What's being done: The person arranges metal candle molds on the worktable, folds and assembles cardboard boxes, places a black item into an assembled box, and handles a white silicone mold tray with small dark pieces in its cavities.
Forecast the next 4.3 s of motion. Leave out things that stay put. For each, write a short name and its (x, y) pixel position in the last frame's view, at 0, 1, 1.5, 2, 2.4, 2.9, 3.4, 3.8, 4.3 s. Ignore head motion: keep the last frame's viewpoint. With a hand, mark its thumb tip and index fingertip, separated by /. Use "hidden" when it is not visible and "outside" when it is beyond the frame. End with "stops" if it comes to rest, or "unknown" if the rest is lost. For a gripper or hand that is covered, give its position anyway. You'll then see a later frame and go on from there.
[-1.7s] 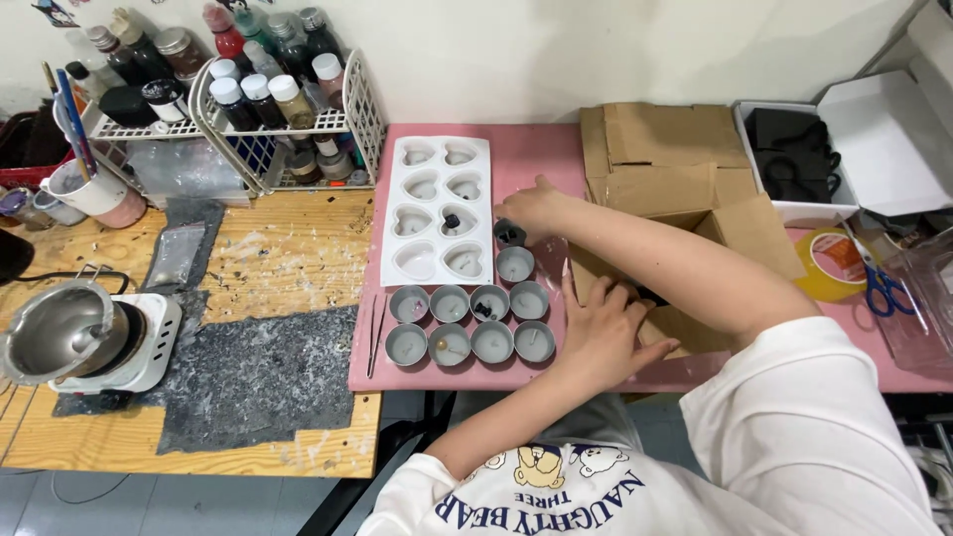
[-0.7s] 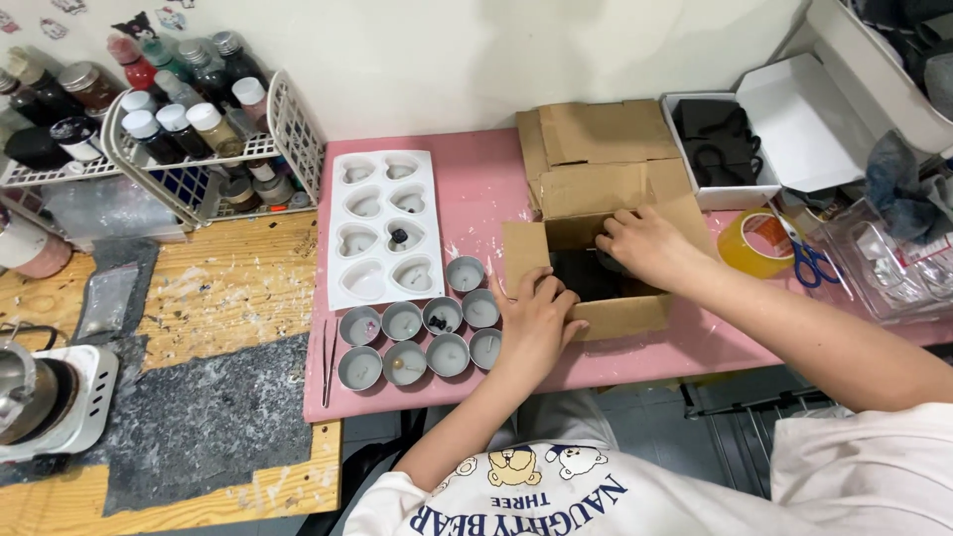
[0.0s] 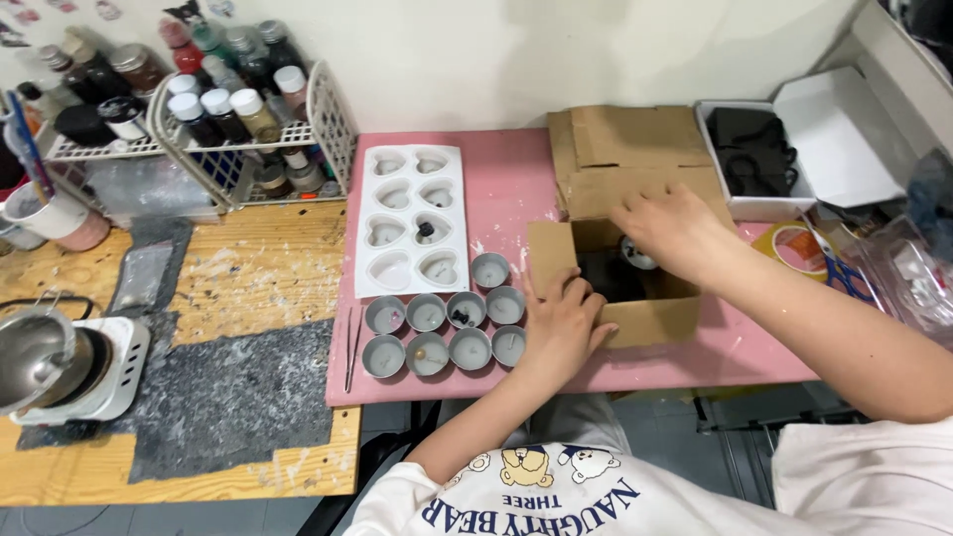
gray tealight tin with black decoration: (466, 310) (470, 265) (639, 270) (641, 284) (643, 286) (643, 286) hidden hidden hidden
small brown cardboard box: (628, 283) (628, 283) (628, 283) (628, 283) (634, 268) (647, 275) (638, 285) (628, 284) (626, 282)
left hand: (611, 329)/(595, 304) (616, 325)/(597, 300) (607, 319)/(588, 304) (604, 319)/(587, 302) (570, 301)/(545, 254) (559, 307)/(538, 247) (585, 269)/(580, 242) (591, 238)/(550, 185) (572, 266)/(598, 243)
right hand: (643, 234)/(626, 218) (499, 285)/(456, 247) (671, 278)/(615, 265) (669, 281)/(626, 282) (722, 247)/(759, 187) (703, 380)/(668, 277) (661, 340)/(655, 309) (654, 314)/(652, 304) (658, 300)/(656, 296)

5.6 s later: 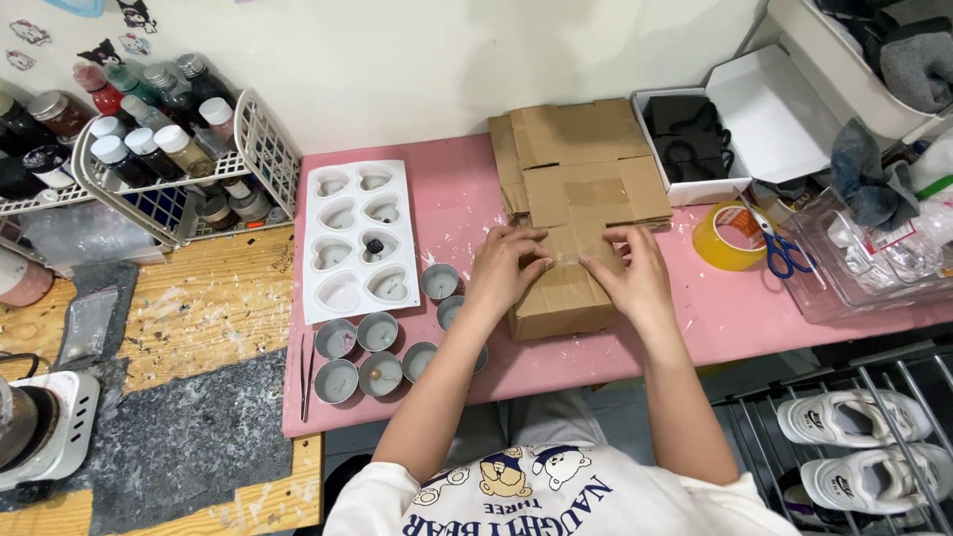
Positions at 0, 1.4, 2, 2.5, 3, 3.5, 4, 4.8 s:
left hand: (549, 265)/(543, 258) (539, 259)/(541, 225) (535, 262)/(536, 224) (558, 269)/(532, 229) stops
right hand: (585, 261)/(605, 236) (578, 272)/(561, 259) (573, 276)/(559, 268) (592, 254)/(594, 215) (588, 254)/(579, 227) (589, 272)/(569, 235) (618, 248)/(604, 222) (628, 289)/(625, 264)

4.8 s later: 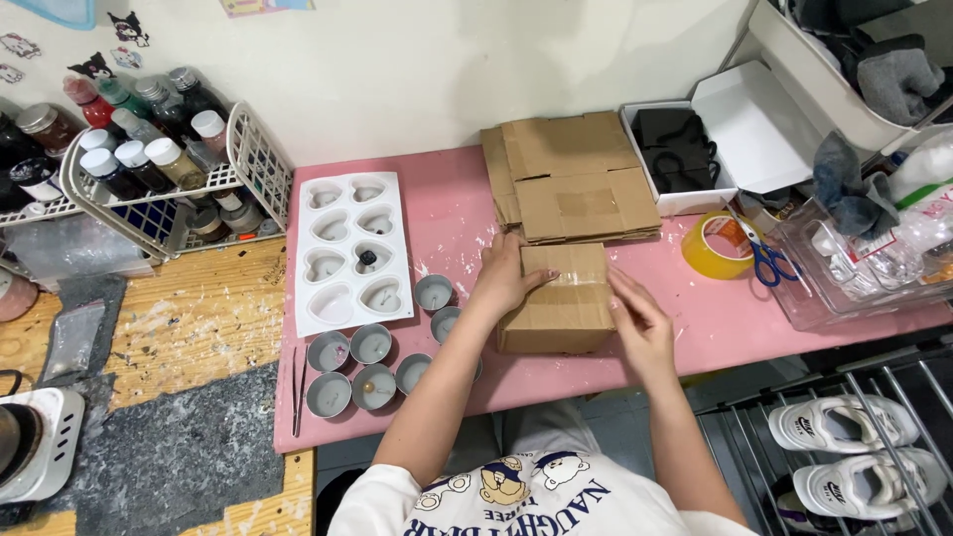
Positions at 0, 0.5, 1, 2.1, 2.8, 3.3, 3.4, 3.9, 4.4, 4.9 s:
small brown cardboard box: (558, 296) (563, 288) (562, 294) (560, 294) (576, 289) (453, 174) (448, 171) (434, 158) stops
left hand: (554, 276)/(522, 244) (526, 246)/(509, 220) (546, 279)/(505, 235) (530, 264)/(512, 235) (523, 264)/(500, 226) (454, 325)/(455, 307) (449, 330)/(453, 312) (436, 336)/(441, 318) (480, 319)/(481, 296) (585, 283)/(565, 257)
right hand: (621, 297)/(617, 273) (634, 280)/(636, 251) (595, 301)/(592, 268) (574, 293)/(571, 281) (603, 340)/(616, 271) (435, 209)/(474, 160) (425, 214)/(460, 163) (438, 197)/(448, 154) (504, 206)/(515, 174) (584, 220)/(582, 197)

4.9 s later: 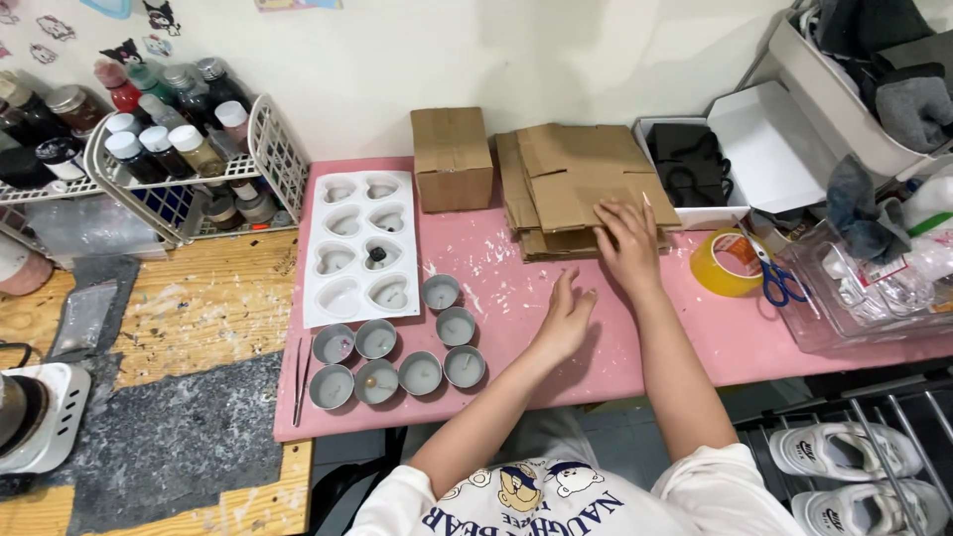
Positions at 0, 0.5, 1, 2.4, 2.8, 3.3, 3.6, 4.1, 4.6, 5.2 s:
foldable brown cardboard box with tape strips: (596, 174) (616, 166) (615, 157) (607, 269) (601, 270) (608, 267) (602, 280) (616, 295) (605, 313) (601, 327)
left hand: (594, 293)/(576, 266) (602, 295)/(591, 255) (597, 242)/(578, 207) (523, 256)/(539, 234) (519, 271)/(504, 230) (540, 251)/(521, 209) (565, 274)/(532, 216) (563, 279)/(556, 226) (550, 292)/(536, 237) (558, 279)/(547, 245)
right hand: (596, 231)/(596, 208) (624, 202)/(614, 178) (626, 180)/(609, 162) (624, 330)/(672, 273) (659, 301)/(686, 267) (665, 292)/(687, 255) (652, 307)/(637, 288) (664, 284)/(664, 256) (651, 302)/(645, 290) (650, 315)/(646, 301)

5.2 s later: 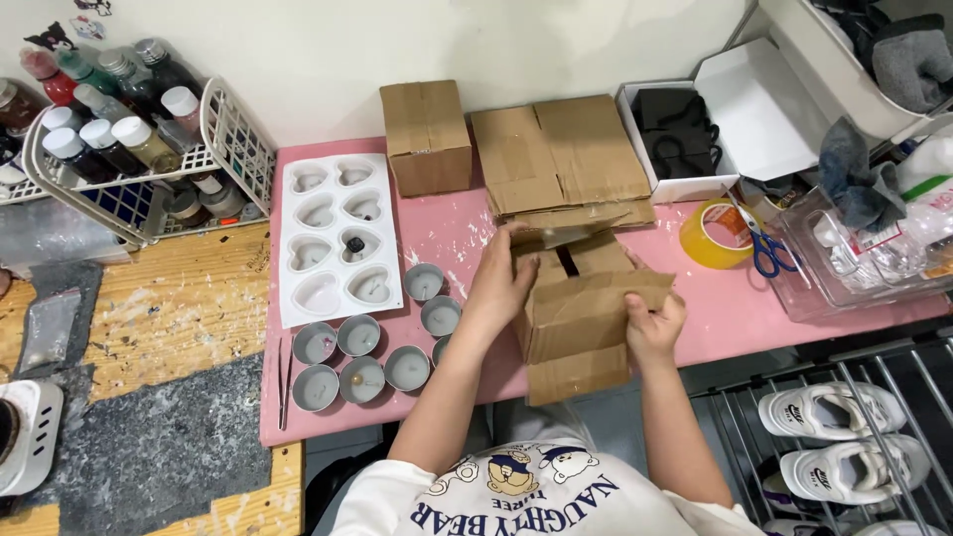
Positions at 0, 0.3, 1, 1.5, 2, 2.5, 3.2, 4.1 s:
foldable brown cardboard box with tape strips: (581, 308) (577, 310) (557, 319) (545, 315) stops
left hand: (535, 260)/(521, 225) (534, 267)/(521, 229) (519, 290)/(538, 258) (531, 315)/(537, 307) (538, 317)/(540, 307) (543, 321)/(541, 315) (539, 329)/(543, 314) (534, 349)/(540, 323)
right hand: (630, 293)/(626, 278) (619, 291)/(616, 280) (580, 307)/(643, 251) (567, 288)/(569, 266) (572, 286)/(563, 273) stops

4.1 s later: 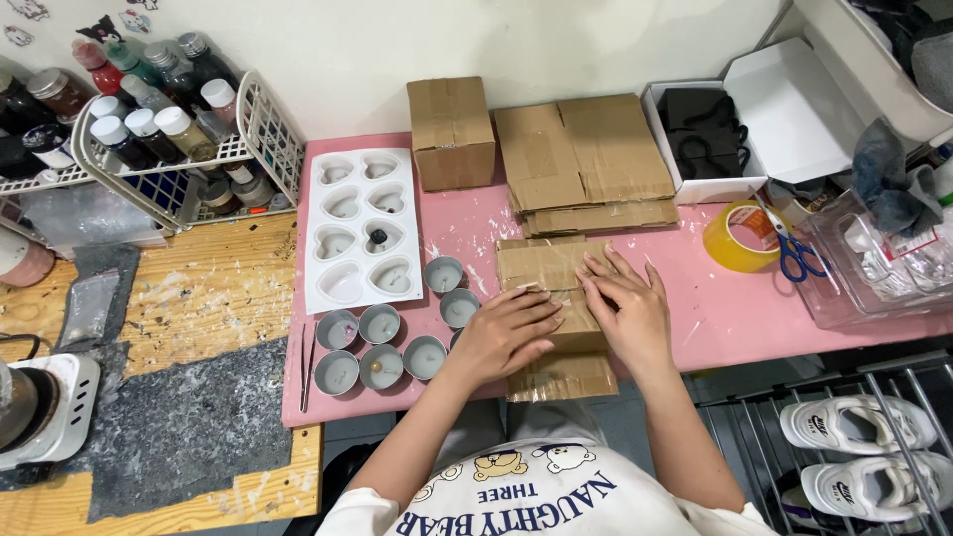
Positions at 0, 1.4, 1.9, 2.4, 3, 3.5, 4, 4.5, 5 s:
foldable brown cardboard box with tape strips: (558, 314) (560, 312) (559, 316) (557, 313) (570, 313) (647, 243) (672, 246) (602, 265) (599, 260)
left hand: (551, 343)/(557, 317) (558, 337)/(572, 309) (555, 335)/(518, 266) (558, 334)/(513, 266) (552, 304)/(507, 257) (586, 346)/(556, 259) (570, 314)/(588, 290) (538, 308)/(519, 273) (541, 289)/(567, 262)
right hand: (586, 288)/(578, 276) (585, 293)/(583, 277) (561, 318)/(550, 300) (574, 306)/(559, 294) (626, 290)/(632, 278) (670, 336)/(704, 288) (663, 340)/(681, 314) (655, 336)/(659, 312) (683, 256)/(674, 230)

